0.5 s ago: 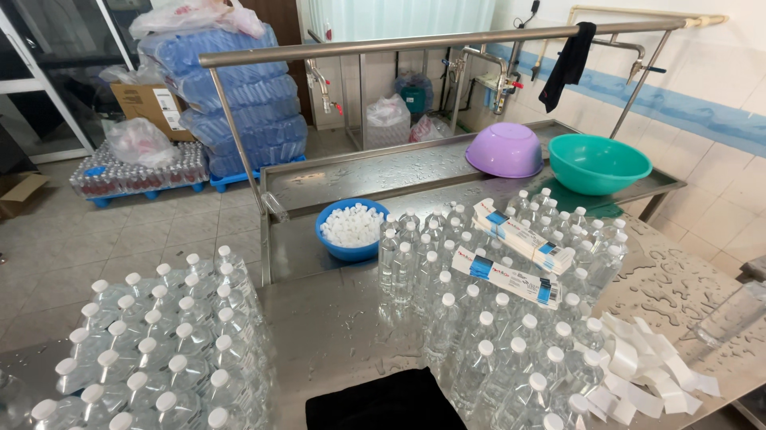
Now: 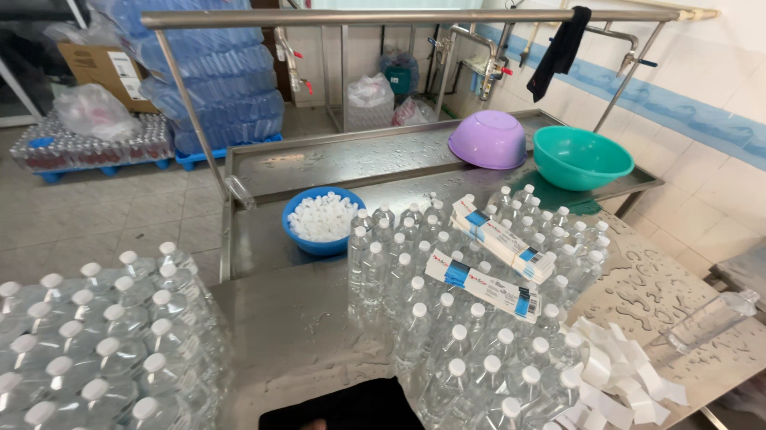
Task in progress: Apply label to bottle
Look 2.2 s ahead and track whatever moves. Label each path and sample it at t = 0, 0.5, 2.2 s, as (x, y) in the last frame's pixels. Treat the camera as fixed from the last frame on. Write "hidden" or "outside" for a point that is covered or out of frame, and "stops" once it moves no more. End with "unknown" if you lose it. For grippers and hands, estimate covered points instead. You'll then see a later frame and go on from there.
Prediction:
clear water bottle with white cap: (373, 278) (373, 278) outside

